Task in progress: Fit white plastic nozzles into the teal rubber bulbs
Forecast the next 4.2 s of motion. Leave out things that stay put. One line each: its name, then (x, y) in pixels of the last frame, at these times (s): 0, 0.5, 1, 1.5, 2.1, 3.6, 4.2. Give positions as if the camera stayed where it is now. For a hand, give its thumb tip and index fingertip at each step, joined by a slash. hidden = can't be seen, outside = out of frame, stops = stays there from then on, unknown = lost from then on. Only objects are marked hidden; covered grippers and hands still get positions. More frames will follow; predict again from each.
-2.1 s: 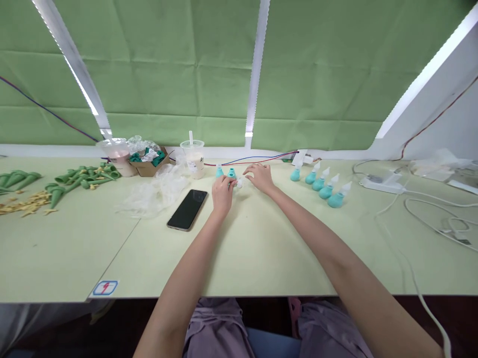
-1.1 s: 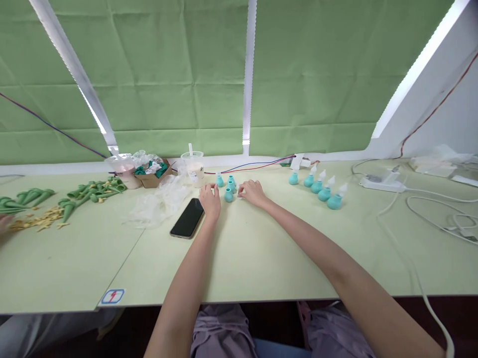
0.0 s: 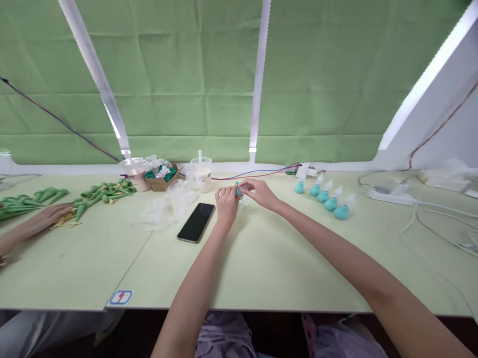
teal rubber bulb: (238, 192) (263, 215) (267, 220) (266, 212) (237, 195) (242, 198) (242, 199)
left hand: (240, 193)/(239, 185) (266, 217)/(263, 212) (267, 224)/(266, 219) (268, 215)/(267, 209) (241, 194)/(238, 189) (247, 198)/(244, 192) (247, 199)/(244, 193)
right hand: (240, 189)/(237, 188) (272, 210)/(269, 213) (274, 217)/(272, 220) (283, 193)/(280, 197) (253, 197)/(253, 197) stops

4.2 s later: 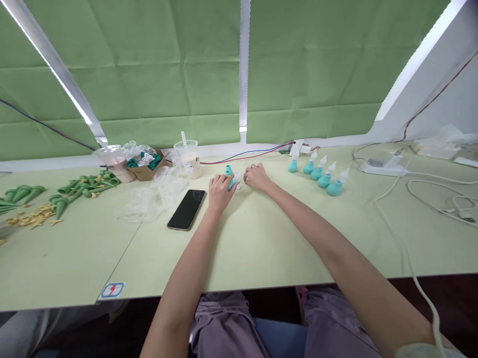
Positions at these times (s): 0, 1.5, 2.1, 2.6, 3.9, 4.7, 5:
teal rubber bulb: (232, 184) (246, 188) (213, 175) (208, 177) (219, 171) stops
white plastic nozzle: (296, 155) (296, 155) (296, 155) (296, 155) (296, 155) (289, 160) (287, 163)
left hand: (237, 183)/(234, 177) (251, 187)/(247, 192) (218, 172)/(213, 170) (211, 174)/(208, 173) (218, 168)/(217, 166) (214, 171)/(211, 163) (212, 178)/(215, 173)
right hand: (246, 180)/(246, 182) (265, 174)/(262, 171) (260, 183)/(257, 175) (259, 182)/(258, 179) (266, 178)/(261, 173) (286, 159)/(283, 148) (290, 156)/(288, 150)

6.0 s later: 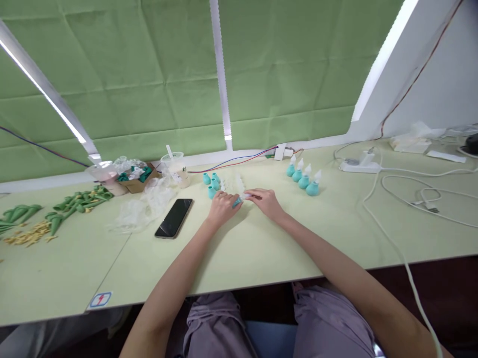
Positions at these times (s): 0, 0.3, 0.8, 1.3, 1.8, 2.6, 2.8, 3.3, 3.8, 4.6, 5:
teal rubber bulb: (236, 203) (211, 184) (202, 185) (205, 185) (204, 185) (204, 185) (204, 185) (204, 185) (204, 185) hidden hidden
white plastic nozzle: (245, 197) (260, 188) (257, 187) (255, 192) (254, 194) (248, 197) (245, 196) (246, 197) (246, 197) (234, 187) (224, 185)
left hand: (241, 202)/(238, 200) (214, 181)/(210, 179) (202, 179)/(199, 181) (203, 175)/(201, 182) (199, 176)/(191, 171) (241, 201)/(248, 201) (241, 198)/(247, 197) (244, 200)/(247, 197) (246, 200)/(246, 196) (205, 183)/(210, 182) (208, 184)/(211, 185)
right hand: (246, 197)/(243, 195) (258, 188)/(258, 186) (256, 189)/(252, 186) (252, 194)/(250, 194) (250, 194)/(251, 193) (248, 196)/(250, 198) (247, 196)/(246, 194) (248, 195)/(248, 197) (248, 196)/(248, 197) (234, 189)/(232, 190) (228, 188)/(224, 188)

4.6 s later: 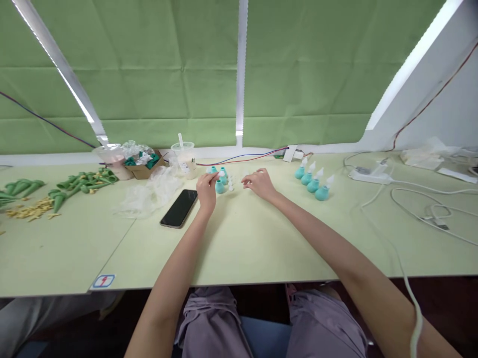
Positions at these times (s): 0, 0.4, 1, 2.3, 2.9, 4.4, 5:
teal rubber bulb: hidden hidden hidden hidden (210, 179) (245, 200) (240, 194)
white plastic nozzle: (244, 183) (233, 180) (232, 180) hidden hidden hidden hidden
left hand: (216, 175)/(220, 174) (218, 177)/(221, 178) (220, 179)/(222, 182) (215, 177)/(216, 179) (211, 177)/(207, 175) (249, 199)/(250, 194) (243, 194)/(244, 189)
right hand: (244, 185)/(241, 185) (236, 183)/(231, 183) (235, 184)/(231, 180) (230, 192)/(230, 190) (234, 189)/(231, 185) (255, 194)/(254, 196) (277, 172)/(277, 175)

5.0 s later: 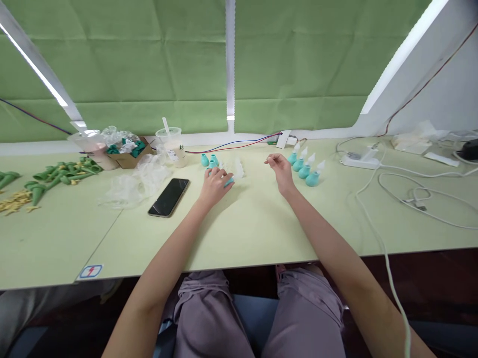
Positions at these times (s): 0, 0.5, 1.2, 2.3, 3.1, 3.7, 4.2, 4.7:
teal rubber bulb: (229, 182) (214, 173) (215, 174) (210, 169) (195, 171) (201, 164) stops
left hand: (233, 182)/(233, 177) (220, 173)/(218, 167) (219, 175)/(217, 168) (215, 166)/(212, 164) (196, 166)/(193, 166) (205, 165)/(200, 162) (195, 158)/(193, 157) (203, 163)/(202, 157)
right hand: (267, 158)/(267, 161) (240, 176)/(240, 178) (227, 165)/(226, 169) (255, 160)/(260, 153) (241, 180)/(238, 171) (250, 170)/(247, 160) (287, 152)/(287, 142) unknown

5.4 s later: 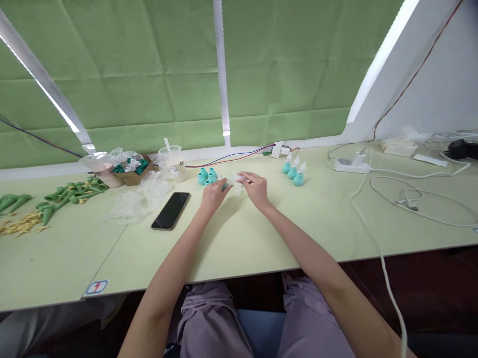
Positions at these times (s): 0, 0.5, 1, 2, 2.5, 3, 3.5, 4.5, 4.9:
teal rubber bulb: (223, 187) (200, 185) (200, 187) (200, 186) (200, 186) (200, 186) (200, 186) hidden hidden
white plastic nozzle: (240, 178) (249, 177) (244, 178) (234, 183) (231, 184) (231, 185) (233, 185) (226, 184) (226, 186)
left hand: (230, 185)/(227, 182) (198, 179)/(195, 178) (199, 180)/(196, 180) (234, 188)/(233, 182) (230, 187)/(230, 184) (230, 188)/(229, 184) (231, 188)/(231, 184) (212, 181)/(212, 184) (211, 182)/(212, 184)
right hand: (241, 177)/(237, 175) (247, 176)/(248, 175) (245, 177)/(242, 176) (235, 183)/(236, 182) (233, 184)/(231, 181) (234, 184)/(232, 185) (234, 184)/(234, 182) (231, 188)/(226, 189) (230, 187)/(225, 189)

